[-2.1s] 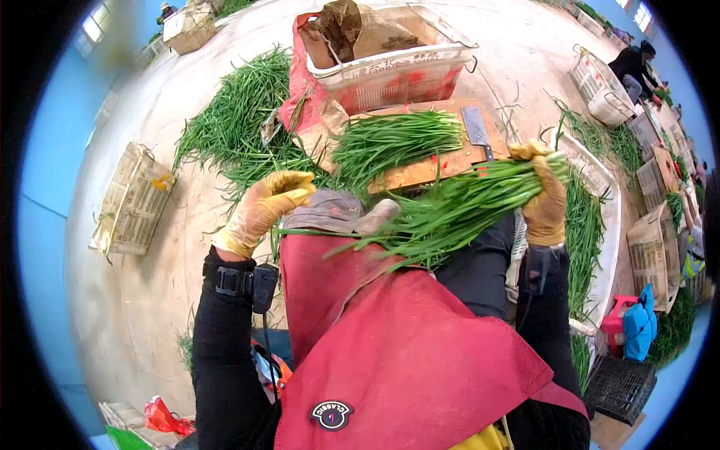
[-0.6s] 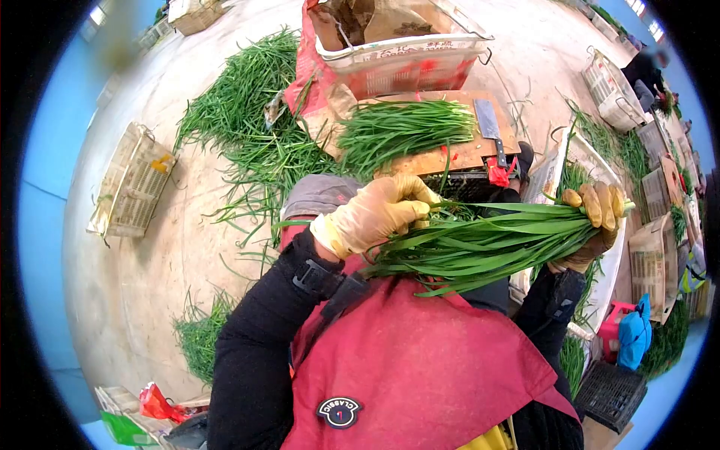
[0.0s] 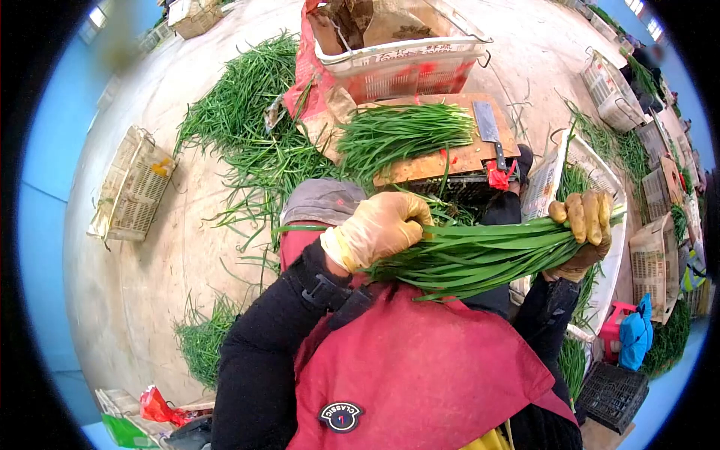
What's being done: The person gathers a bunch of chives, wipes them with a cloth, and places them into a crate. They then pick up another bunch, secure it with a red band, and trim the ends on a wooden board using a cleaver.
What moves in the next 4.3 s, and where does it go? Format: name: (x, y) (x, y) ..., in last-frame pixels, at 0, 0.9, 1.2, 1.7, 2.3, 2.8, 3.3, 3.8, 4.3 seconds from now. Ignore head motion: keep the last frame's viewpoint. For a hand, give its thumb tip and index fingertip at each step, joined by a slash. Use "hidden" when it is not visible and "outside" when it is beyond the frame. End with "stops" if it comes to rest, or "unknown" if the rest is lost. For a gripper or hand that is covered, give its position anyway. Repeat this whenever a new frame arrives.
bunch of green chives: (495, 250) (515, 206) (496, 192) (452, 151) (156, 158) (280, 242) (274, 229) (104, 254) (200, 294)
grey cloth: (321, 202) (321, 202) (321, 202) (321, 202) (321, 202) (335, 170) (285, 177) (214, 260) (293, 247)
left hand: (415, 230)/(426, 226) (356, 207)/(347, 173) (461, 215)/(442, 108) (452, 172)/(439, 113) (197, 152)/(185, 98) (302, 244)/(302, 236) (290, 227)/(296, 202) (135, 262)/(134, 232) (212, 289)/(210, 262)
right hand: (608, 222)/(605, 226) (605, 176)/(599, 162) (525, 143)/(526, 131) (466, 103)/(466, 80) (422, 220)/(414, 196) (393, 207)/(391, 205) (346, 144)/(346, 153) (224, 417)/(218, 395) (362, 214)/(367, 205)

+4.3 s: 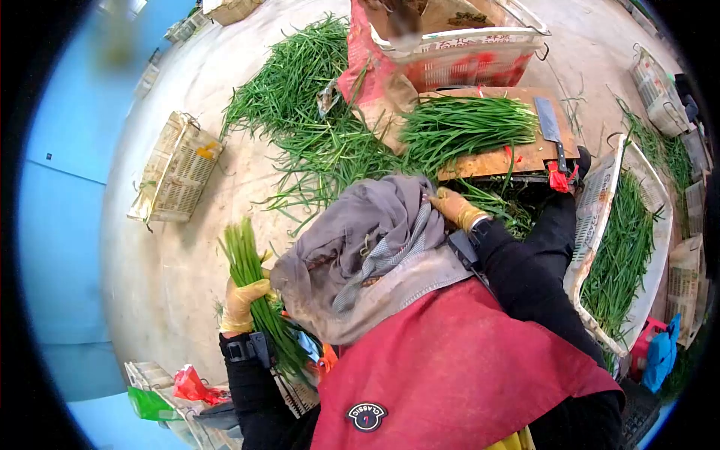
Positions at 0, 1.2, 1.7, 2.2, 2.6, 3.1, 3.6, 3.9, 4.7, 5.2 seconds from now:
bunch of green chives: (257, 290) (340, 266) (344, 258) (368, 296) (376, 258) (376, 258) (377, 256) (369, 269) (333, 258) (343, 258)
grey cloth: (366, 250) (421, 231) (409, 240) (439, 210) (417, 244) (420, 242) (421, 245) (410, 243) (429, 248) (412, 253)
left hand: (271, 286)/(267, 256) (356, 281)/(360, 254) (365, 279)/(371, 247) (401, 263)/(406, 250) (398, 272)/(402, 265) (395, 269)/(394, 266) (396, 273)/(393, 273) (391, 273)/(393, 272) (354, 245)/(367, 215) (351, 251)/(369, 214)
right hand: (425, 209)/(429, 199) (409, 310)/(381, 303) (446, 209)/(448, 208) (412, 277)/(396, 261) (432, 206)/(428, 200) (406, 215)/(409, 210) (408, 210)/(409, 203) (408, 238)/(407, 230) (460, 171)/(448, 164) (438, 220)/(435, 213)

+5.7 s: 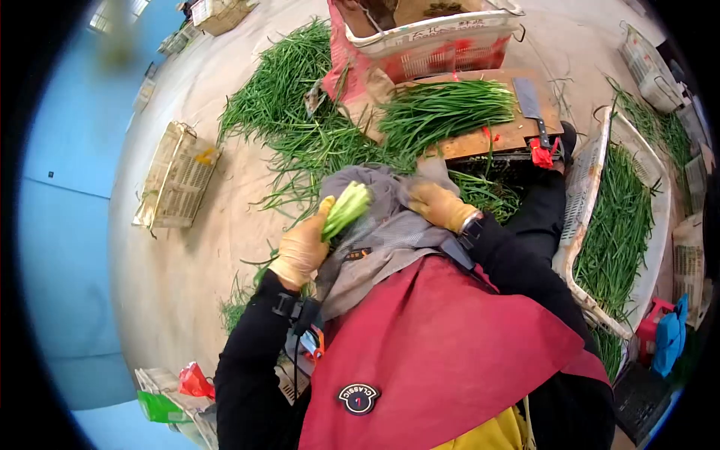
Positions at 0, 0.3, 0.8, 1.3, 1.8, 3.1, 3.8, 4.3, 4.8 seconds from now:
bunch of green chives: (332, 225) (321, 212) (345, 219) (342, 217) (344, 206) (290, 203) (385, 199) (465, 87) (481, 94)
grey cloth: (382, 225) (406, 225) stops
few loose chive stalks: hidden hidden (464, 179) (460, 180) (483, 182) (421, 48) hidden hidden hidden
left hand: (320, 236)/(330, 198) (344, 226)/(344, 201) (363, 232)/(363, 214) (362, 226)/(361, 214) (371, 218)/(370, 193) (301, 223)/(328, 184) (388, 181)/(393, 152) (457, 100)/(460, 59) (482, 110)/(483, 72)
right hand: (411, 207)/(410, 204) (450, 246)/(441, 238) (500, 178)/(497, 174) (498, 182)/(492, 178) (538, 188)/(527, 179) (496, 63)/(471, 50) (433, 110)/(403, 103) (497, 64)/(484, 52) (579, 122)/(571, 115)

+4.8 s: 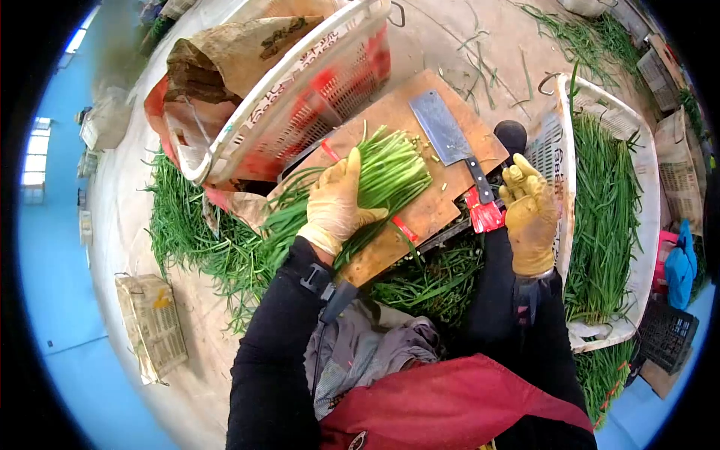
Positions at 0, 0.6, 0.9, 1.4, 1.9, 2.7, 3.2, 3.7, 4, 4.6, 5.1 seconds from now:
bunch of green chives: (366, 186) (327, 206) hidden hidden hidden hidden hidden hidden hidden hidden hidden
bunch of green chives: hidden hidden hidden hidden hidden hidden (608, 278) (612, 278) (599, 275) (623, 284) (659, 312)
left hand: (376, 211)/(354, 149) (391, 210)/(360, 155) (374, 213)/(361, 153) (382, 212)/(377, 150) (405, 226)/(378, 150) (399, 278)/(383, 223) (381, 262)/(362, 220) (381, 258)/(362, 216) (377, 264)/(356, 222) (359, 270)/(334, 227) (347, 284)/(332, 248)
right hand: (536, 178)/(519, 159) (398, 183)/(399, 132) (370, 227)/(367, 164) (559, 274)/(554, 250) (561, 312)/(565, 317) (541, 303)/(549, 299) (597, 311)/(618, 305) (604, 307)/(613, 299) (588, 302)/(601, 298) (615, 323)/(617, 314) (624, 365)/(633, 353)

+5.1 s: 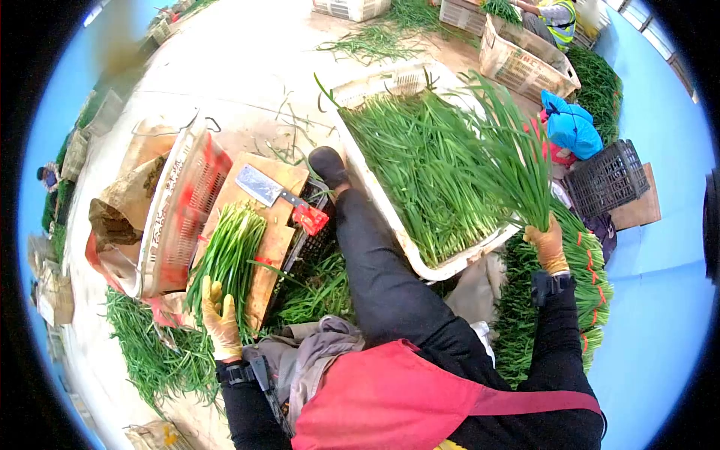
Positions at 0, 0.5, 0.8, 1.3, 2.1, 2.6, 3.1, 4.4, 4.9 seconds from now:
bunch of green chives: (518, 163) (438, 194) (387, 210) (268, 311) (245, 351) (220, 388) (246, 413) stops
left hand: (228, 300)/(207, 280) (255, 303)/(256, 296) (353, 335)/(350, 316) (258, 351)/(287, 290) (223, 368)/(219, 329) (216, 380)/(236, 373) (187, 434)/(196, 423) outside/(221, 447) outside/(225, 446)
right hand: (528, 227)/(530, 213) (488, 244)/(492, 224) (455, 258)/(458, 233) (369, 318)/(347, 293) (348, 336)/(332, 330) (300, 328)/(275, 292) (307, 370)/(300, 361) (272, 376)/(268, 365) (311, 330)/(312, 327)

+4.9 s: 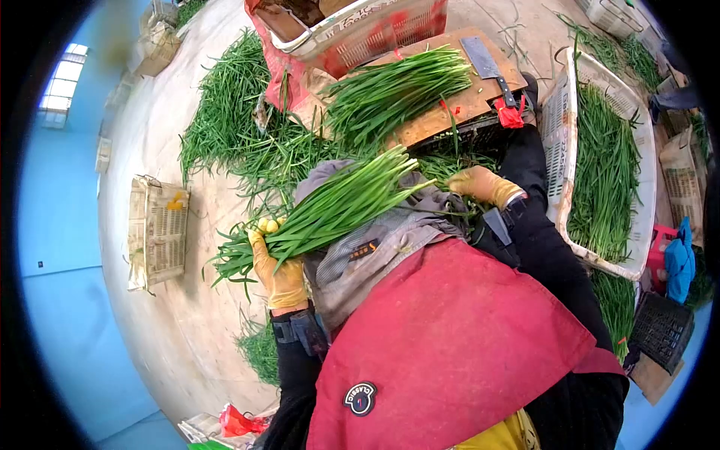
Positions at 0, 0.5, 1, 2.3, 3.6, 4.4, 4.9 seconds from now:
bunch of green chives: (326, 214) (327, 214) (328, 214) (315, 229) (322, 244) (319, 244) (330, 242)
left hand: (250, 234)/(262, 225) (250, 230)/(264, 223) (252, 232)/(266, 226) (247, 240)/(268, 235) (264, 275)/(285, 258) (261, 273)/(281, 257) (260, 266)/(275, 260)
right hand: (451, 190)/(448, 190) (392, 197)/(381, 184) (433, 182)/(440, 179) (399, 180)/(383, 175) (387, 189)/(388, 188) (398, 181)/(402, 178) (404, 210)/(419, 206)

